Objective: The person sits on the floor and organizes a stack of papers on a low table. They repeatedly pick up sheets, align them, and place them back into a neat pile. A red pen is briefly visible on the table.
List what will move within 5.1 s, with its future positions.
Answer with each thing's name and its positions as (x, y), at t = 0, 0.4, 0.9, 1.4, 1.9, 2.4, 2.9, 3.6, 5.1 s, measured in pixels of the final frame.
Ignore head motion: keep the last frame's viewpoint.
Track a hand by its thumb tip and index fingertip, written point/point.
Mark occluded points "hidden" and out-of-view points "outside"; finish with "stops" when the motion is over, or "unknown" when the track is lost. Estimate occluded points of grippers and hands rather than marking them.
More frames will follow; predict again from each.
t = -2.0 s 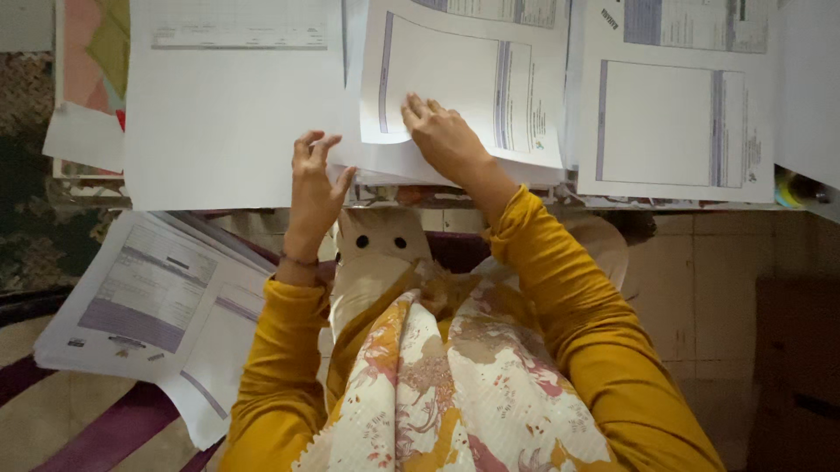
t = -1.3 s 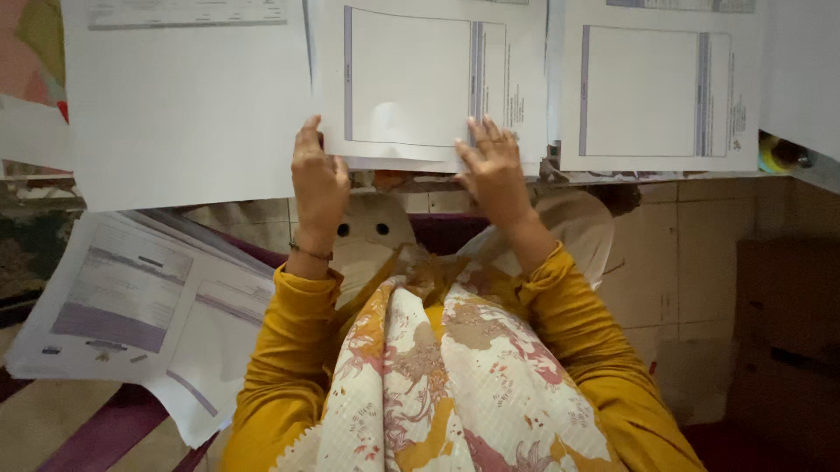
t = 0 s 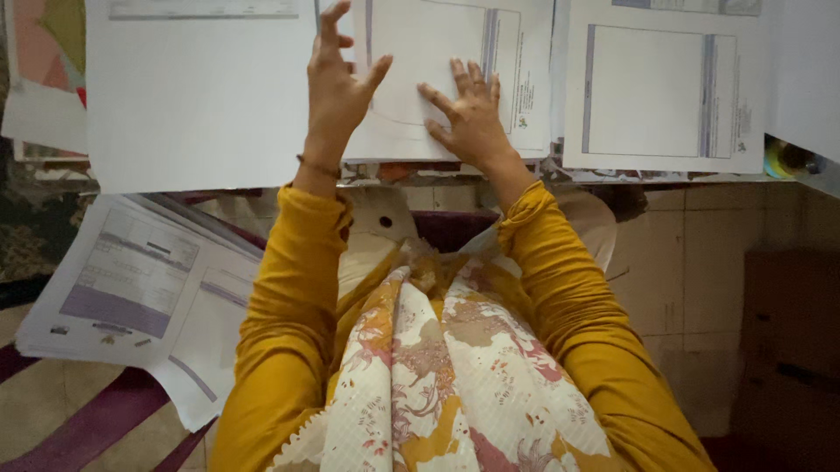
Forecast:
purple-banded form sheet: (453, 46) (447, 38) (435, 26) (435, 26) (435, 26) hidden hidden hidden hidden
white sheet with printed table: (203, 72) (203, 72) (203, 72) (185, 55) (242, 37) (429, 17) (394, 35) hidden hidden
purple-banded form sheet: (665, 50) (665, 50) (665, 50) (665, 50) (665, 50) (690, 25) outside (423, 19) hidden
white sheet with printed table: hidden hidden hidden hidden (199, 57) (199, 57) (199, 57) (198, 59) (340, 87)
purple-banded form sheet: hidden hidden hidden hidden hidden hidden (718, 50) (718, 50) (462, 11)
left hand: (383, 62)/(354, 10) (357, 105)/(361, 89) (292, 195)/(269, 155) (271, 178)/(266, 165) (282, 110)/(291, 59) (469, 129)/(487, 90) (489, 149)/(475, 107) (274, 183)/(266, 152) (303, 202)/(274, 159)
right hand: (423, 127)/(417, 87) (431, 151)/(433, 112) (433, 153)/(432, 116) (488, 147)/(488, 122) (606, 184)/(618, 148) (620, 161)/(617, 140) (529, 101)/(493, 91) (388, 148)/(377, 111) (410, 114)/(384, 105)

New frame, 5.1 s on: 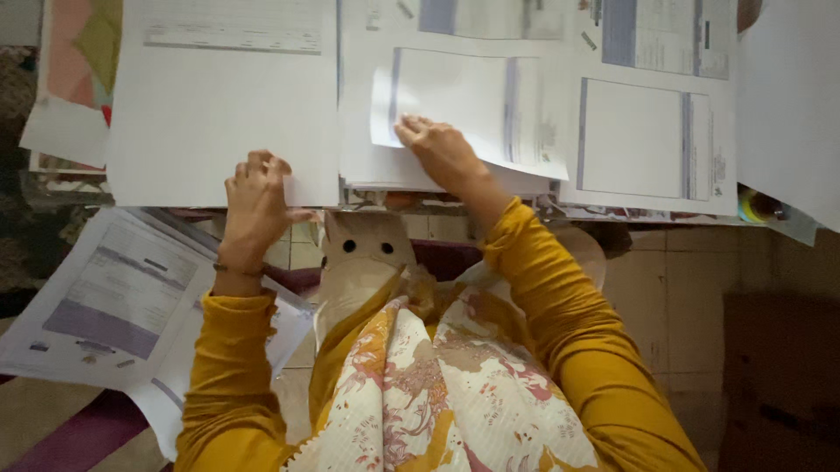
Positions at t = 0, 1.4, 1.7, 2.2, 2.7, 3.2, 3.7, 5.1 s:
white sheet with printed table: (226, 79) (449, 74) (415, 76) hidden hidden hidden hidden hidden
purple-banded form sheet: (652, 81) (662, 90) (584, 78) (465, 57) (470, 67) hidden hidden hidden
white sheet with printed table: hidden (233, 76) (233, 76) (227, 71) (305, 44) (445, 68) (409, 71) hidden
purple-banded form sheet: hidden hidden (653, 90) (653, 90) (653, 90) (653, 90) (557, 80) hidden
white sheet with printed table: hidden hidden hidden hidden (236, 77) (236, 77) (236, 77) (449, 74)
left hand: (312, 222)/(289, 180) (497, 189)/(497, 149) (426, 166)/(419, 144) (296, 210)/(284, 187) (322, 144)/(341, 98) (479, 178)/(496, 146) (340, 205)/(314, 164) (481, 176)/(500, 144)
right hand: (420, 146)/(396, 137) (603, 194)/(581, 164) (513, 141)/(484, 138) (402, 148)/(380, 142) (454, 184)/(459, 150) (587, 207)/(588, 179) (484, 144)/(457, 137) (591, 210)/(590, 183)

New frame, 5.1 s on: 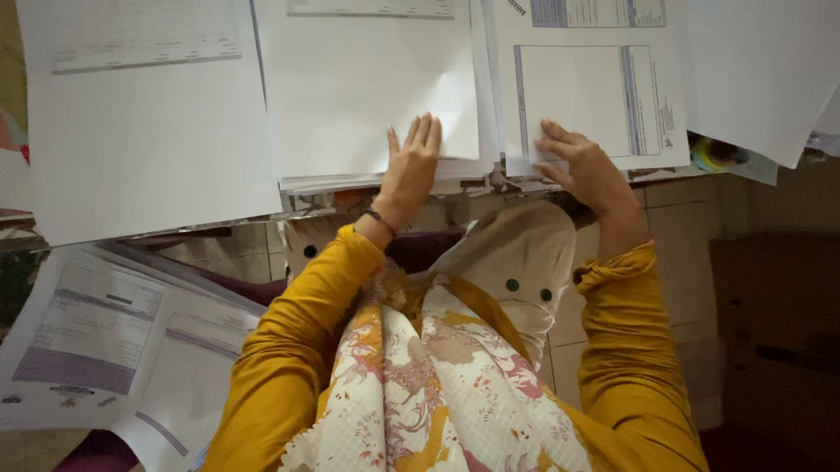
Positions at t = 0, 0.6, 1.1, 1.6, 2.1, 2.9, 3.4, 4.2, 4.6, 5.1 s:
white sheet with printed table: (374, 59) (313, 68) hidden hidden hidden hidden hidden hidden hidden hidden
purple-banded form sheet: (591, 52) (446, 40) (381, 49) (378, 53) hidden hidden hidden hidden hidden hidden
white sheet with printed table: (151, 98) (151, 98) (146, 98) (153, 80) (376, 59) hidden hidden hidden hidden hidden
purple-banded form sheet: hidden (583, 49) (583, 49) (583, 49) (592, 51) (382, 41) (373, 56) hidden hidden hidden
white sheet with printed table: hidden hidden hidden (65, 152) (65, 152) (137, 99) (132, 102) (378, 69) (312, 72) hidden
purple-banded form sheet: hidden hidden hidden hidden hidden (573, 43) (573, 43) (583, 50) (451, 41) (379, 44)
left hand: (426, 159)/(439, 124) (284, 218)/(252, 181) (248, 230)/(231, 204) (198, 171)/(191, 114) (420, 158)/(430, 121) (266, 227)/(240, 194) (197, 176)/(189, 126) (459, 177)/(452, 141) (277, 205)/(242, 174) (256, 228)/(234, 200)
right hand: (539, 178)/(534, 150) (405, 129)/(371, 126) (325, 159)/(308, 134) (513, 184)/(526, 132) (545, 173)/(528, 144) (343, 140)/(318, 136) (403, 164)/(405, 122) (549, 161)/(532, 144) (403, 137)/(384, 127) (334, 164)/(318, 143)

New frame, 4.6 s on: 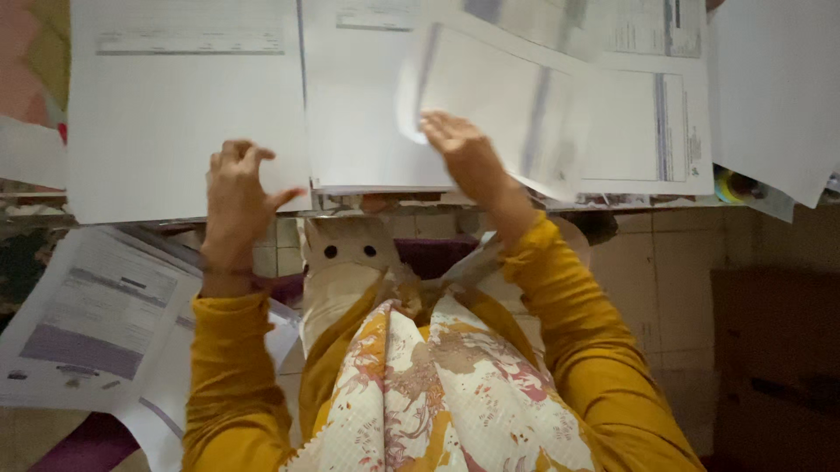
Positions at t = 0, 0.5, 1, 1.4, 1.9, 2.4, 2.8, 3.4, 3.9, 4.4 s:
purple-banded form sheet: (499, 55) (426, 51) (432, 53) hidden hidden hidden hidden hidden hidden hidden
white sheet with printed table: (188, 85) (188, 81) (249, 52) (413, 51) (405, 60) hidden hidden hidden hidden hidden
purple-banded form sheet: (646, 79) (646, 79) (646, 79) (646, 79) (588, 68) (419, 47) (426, 66) (426, 66) hidden hidden
white sheet with printed table: hidden hidden (190, 77) (190, 77) (190, 77) (186, 75) (192, 80) (387, 60) (398, 65) hidden
purple-banded form sheet: hidden hidden hidden hidden (623, 72) (623, 72) (623, 72) (635, 75) (585, 67) (435, 56)
left hand: (307, 200)/(276, 166) (282, 220)/(265, 191) (295, 150)/(304, 108) (451, 164)/(472, 127) (370, 177)/(354, 153) (289, 224)/(275, 191) (235, 194)/(250, 164) (429, 154)/(456, 116) (457, 182)/(449, 154) (291, 226)/(277, 192)
right hand: (438, 144)/(421, 132) (366, 164)/(353, 142) (533, 191)/(553, 145) (569, 199)/(568, 169) (523, 153)/(504, 137) (367, 151)/(351, 134) (375, 188)/(381, 136) (559, 204)/(560, 174) (514, 157)/(492, 143) (371, 165)/(354, 151)

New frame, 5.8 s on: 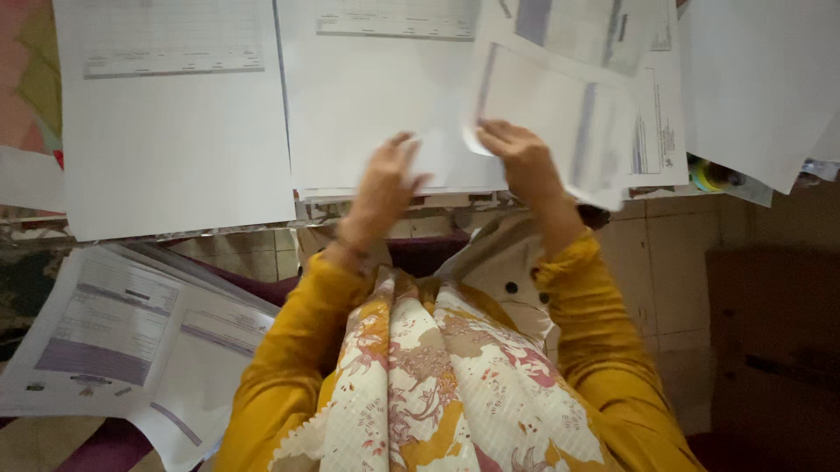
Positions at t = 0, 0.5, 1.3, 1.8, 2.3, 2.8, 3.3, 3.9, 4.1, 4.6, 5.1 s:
purple-banded form sheet: (558, 68) (396, 60) (487, 96) hidden hidden hidden hidden hidden hidden hidden hidden
white sheet with printed table: (175, 98) (171, 99) (367, 69) (369, 75) hidden hidden hidden hidden hidden hidden hidden
purple-banded form sheet: (660, 102) (660, 102) (660, 102) (541, 71) (404, 69) (407, 70) (407, 70) hidden hidden hidden hidden
white sheet with printed table: hidden hidden (173, 103) (173, 103) (175, 96) (169, 94) (373, 71) (351, 79) (351, 79) hidden hidden
purple-banded form sheet: hidden hidden hidden (598, 72) (598, 72) (598, 72) (598, 72) (504, 73) (423, 65) (393, 69) (406, 69)
white sheet with printed table: hidden hidden hidden hidden hidden (174, 100) (174, 100) (174, 100) (174, 100) (172, 95) (235, 74)
left hand: (430, 185)/(417, 149) (280, 232)/(262, 203) (421, 159)/(440, 118) (395, 169)/(390, 145) (277, 240)/(257, 202) (224, 201)/(230, 165) (410, 161)/(431, 122) (322, 200)/(297, 167) (278, 234)/(252, 194) (262, 233)/(253, 200) (274, 170)/(284, 120)
right hand: (497, 152)/(474, 142) (347, 174)/(330, 159) (542, 200)/(540, 163) (483, 156)/(459, 147) (348, 172)/(330, 157) (464, 186)/(482, 142) (532, 198)/(530, 166) (436, 153)/(414, 148) (359, 162)/(336, 148) (325, 201)/(314, 160) (524, 204)/(534, 160)

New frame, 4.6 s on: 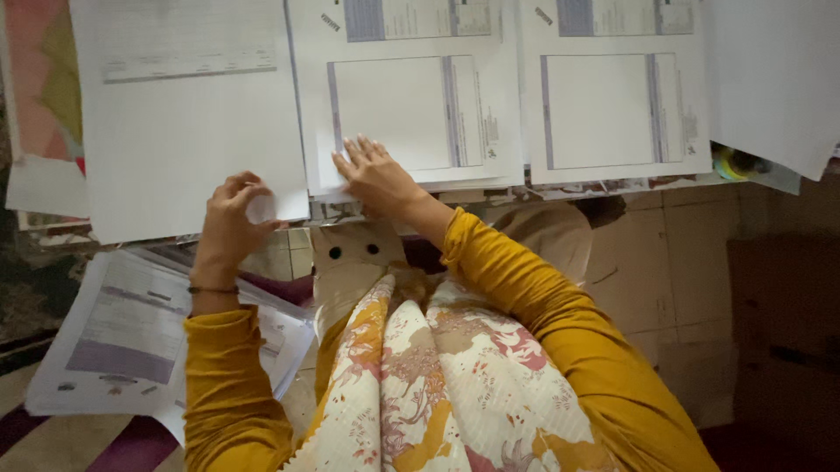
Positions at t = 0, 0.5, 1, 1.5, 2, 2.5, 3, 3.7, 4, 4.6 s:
white sheet with printed table: (193, 98) (252, 74) (397, 69) (324, 82) hidden hidden hidden hidden hidden hidden
purple-banded form sheet: (614, 59) (614, 59) (616, 60) (454, 53) (416, 60) (487, 80) hidden hidden hidden hidden
white sheet with printed table: hidden (191, 125) (191, 125) (191, 125) (197, 96) (362, 64) (400, 71) hidden hidden hidden
purple-banded form sheet: hidden hidden hidden (618, 56) (618, 56) (618, 56) (608, 52) (408, 62) (406, 66) (481, 78)
white sheet with printed table: hidden hidden hidden hidden (189, 109) (189, 109) (189, 109) (190, 100) (191, 100) (340, 70)
left hand: (282, 231)/(272, 199) (292, 168)/(301, 118) (468, 188)/(464, 139) (301, 236)/(273, 193) (250, 208)/(255, 175) (400, 151)/(424, 114) (479, 190)/(461, 142) (294, 233)/(277, 205) (281, 220)/(274, 201) (380, 153)/(400, 114)
right hand: (343, 198)/(331, 157) (542, 195)/(552, 149) (556, 171)/(538, 147) (393, 159)/(372, 151) (348, 188)/(339, 154) (548, 198)/(556, 150) (553, 160)/(532, 142) (354, 173)/(329, 155) (346, 184)/(332, 159) (549, 195)/(564, 146)

